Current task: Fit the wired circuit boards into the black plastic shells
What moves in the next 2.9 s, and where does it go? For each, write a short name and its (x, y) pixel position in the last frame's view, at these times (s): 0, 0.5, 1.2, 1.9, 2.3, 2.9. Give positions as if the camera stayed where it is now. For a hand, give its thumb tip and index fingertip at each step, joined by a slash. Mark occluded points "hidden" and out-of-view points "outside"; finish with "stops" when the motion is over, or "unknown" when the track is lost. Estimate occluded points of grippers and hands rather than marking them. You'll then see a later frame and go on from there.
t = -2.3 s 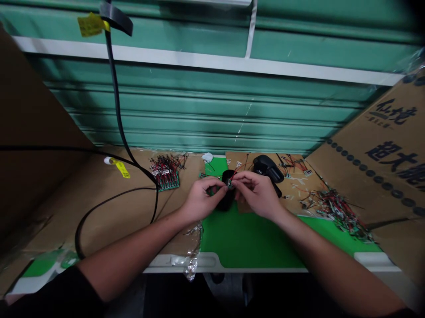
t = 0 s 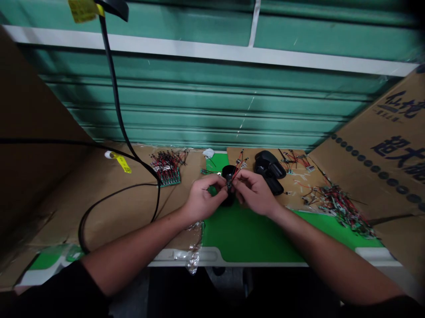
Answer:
small circuit board with red and black wires: (228, 185) (228, 185) (201, 160) (218, 173) (209, 165) (223, 176)
small circuit board with red and black wires: (232, 183) (232, 183) (235, 200) (232, 198) stops
left hand: (226, 189)/(226, 192) (225, 188)/(226, 193) (202, 163)/(203, 164) (221, 174)/(218, 178) (210, 166)/(208, 167) (222, 179)/(219, 180)
right hand: (231, 181)/(235, 188) (231, 184)/(236, 189) (242, 208)/(244, 210) (244, 209)/(249, 208) (248, 212)/(252, 210) (244, 206)/(250, 204)

